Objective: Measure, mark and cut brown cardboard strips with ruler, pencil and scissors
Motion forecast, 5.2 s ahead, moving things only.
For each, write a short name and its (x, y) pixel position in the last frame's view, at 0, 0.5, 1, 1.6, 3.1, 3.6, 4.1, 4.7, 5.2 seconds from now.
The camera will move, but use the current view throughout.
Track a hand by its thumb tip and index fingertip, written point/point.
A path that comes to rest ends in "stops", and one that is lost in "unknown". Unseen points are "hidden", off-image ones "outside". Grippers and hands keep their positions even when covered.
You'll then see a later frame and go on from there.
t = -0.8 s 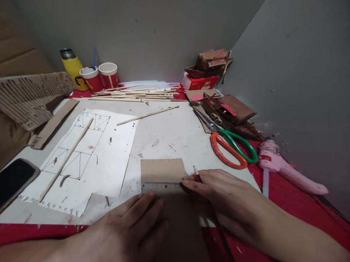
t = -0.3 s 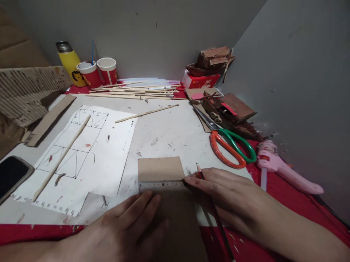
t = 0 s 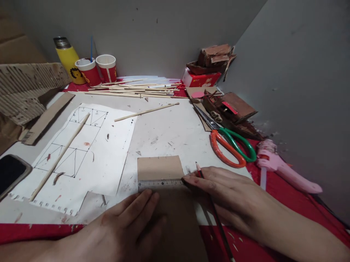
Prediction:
red and black pencil: (214, 210) (217, 216) (266, 189) (190, 157) (191, 164) (193, 166) (190, 162) (190, 165) (191, 169)
left hand: (146, 240)/(167, 221) (152, 259)/(165, 215) outside/(166, 214) outside/(165, 217) outside/(165, 216) outside/(164, 214) outside/(165, 213) outside/(166, 216) outside/(165, 216)
right hand: (210, 194)/(184, 180) (203, 193)/(182, 177) (188, 179)/(172, 181) (156, 171)/(164, 174) (157, 175)/(160, 185) (157, 174)/(159, 184) stops

